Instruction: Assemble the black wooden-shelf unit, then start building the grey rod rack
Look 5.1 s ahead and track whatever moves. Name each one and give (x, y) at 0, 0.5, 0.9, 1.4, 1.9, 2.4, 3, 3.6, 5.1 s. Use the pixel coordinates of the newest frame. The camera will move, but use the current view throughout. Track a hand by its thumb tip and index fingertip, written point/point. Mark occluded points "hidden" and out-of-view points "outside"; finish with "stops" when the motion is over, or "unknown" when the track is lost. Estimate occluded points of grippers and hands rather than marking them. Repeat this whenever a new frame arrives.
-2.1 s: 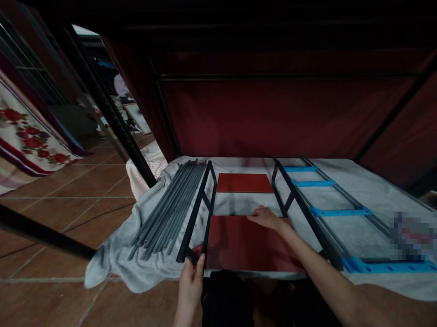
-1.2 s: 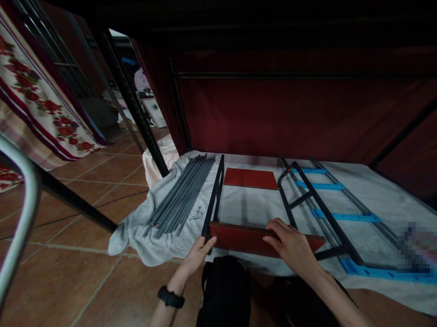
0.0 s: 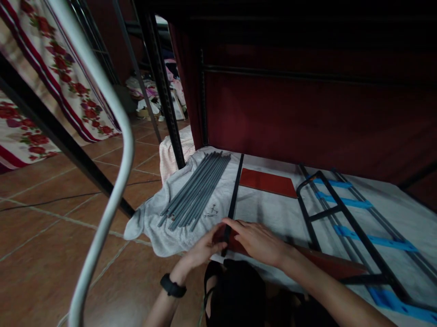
black metal side frame: (235, 194) (233, 199) (232, 200) (231, 203) (234, 199) stops
small silver screw: hidden (210, 210) (213, 216) (220, 227) (222, 227) stops
left hand: (226, 243)/(229, 225) (207, 217)/(212, 217) (207, 219)/(210, 220) (213, 228)/(218, 232) (220, 228)/(221, 231) (221, 226)/(220, 229) (221, 226)/(219, 226) (223, 225)/(219, 219) (225, 226)/(220, 223)
right hand: (236, 238)/(221, 221) (237, 238)/(222, 220) (237, 237)/(222, 217) (238, 237)/(223, 217) (236, 233)/(234, 234) (236, 234)/(230, 236) stops

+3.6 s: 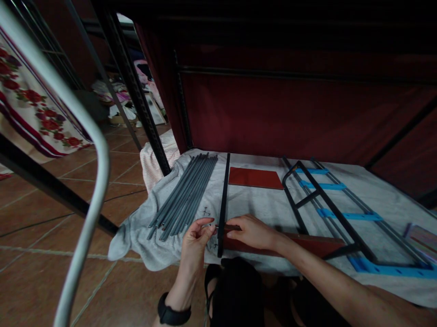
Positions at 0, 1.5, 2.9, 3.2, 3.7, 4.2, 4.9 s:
large red-brown wooden shelf board: (279, 243) (277, 243) (274, 246) (270, 250) (270, 252) (272, 253) (276, 244)
left hand: (216, 227)/(211, 222) (217, 228)/(212, 225) (214, 231)/(216, 231) (211, 235)/(217, 233) (211, 241)/(222, 236) (210, 240)/(220, 231) (217, 229)/(219, 229)

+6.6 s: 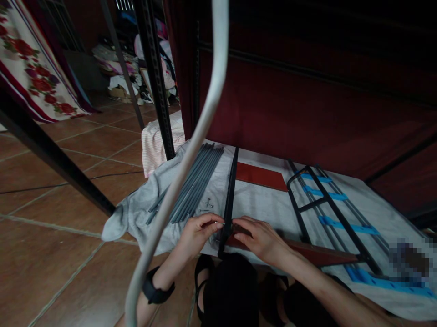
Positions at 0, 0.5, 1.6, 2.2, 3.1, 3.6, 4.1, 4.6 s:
left hand: (222, 225)/(224, 226) (225, 223)/(224, 225) (224, 224)/(228, 226) (228, 229)/(222, 226) (228, 224)/(228, 220) (232, 227)/(226, 224) (233, 231)/(227, 225) (234, 227)/(228, 220)
right hand: (237, 235)/(228, 225) (237, 233)/(228, 227) (237, 232)/(232, 231) (238, 233)/(238, 229) (240, 231)/(238, 227) stops

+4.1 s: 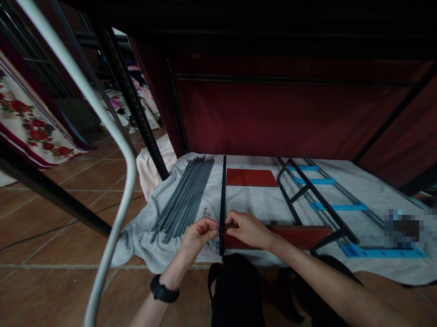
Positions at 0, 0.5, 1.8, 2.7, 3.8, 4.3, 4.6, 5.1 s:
right hand: (227, 231)/(227, 227) (228, 231)/(226, 227) (234, 230)/(232, 229) (254, 218)/(245, 205) unknown

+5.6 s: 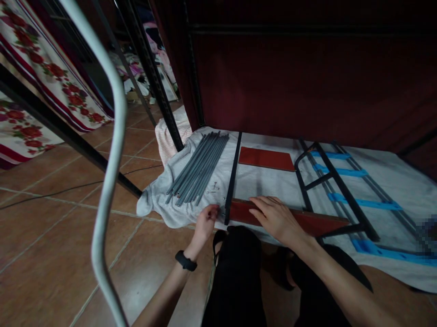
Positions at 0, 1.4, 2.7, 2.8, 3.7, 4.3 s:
left hand: (219, 210)/(221, 209) (226, 215)/(224, 209) (225, 212)/(223, 213) (227, 212)/(224, 214) stops
right hand: (253, 209)/(248, 203) (240, 205)/(239, 207) stops

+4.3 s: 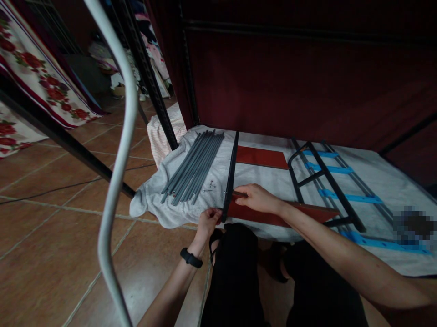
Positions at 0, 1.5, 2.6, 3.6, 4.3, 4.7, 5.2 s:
left hand: (224, 212)/(222, 215) (224, 212)/(222, 216) (224, 195)/(224, 196) (224, 196)/(222, 200) (223, 211)/(221, 218) (224, 211)/(222, 218) (218, 212)/(220, 205)

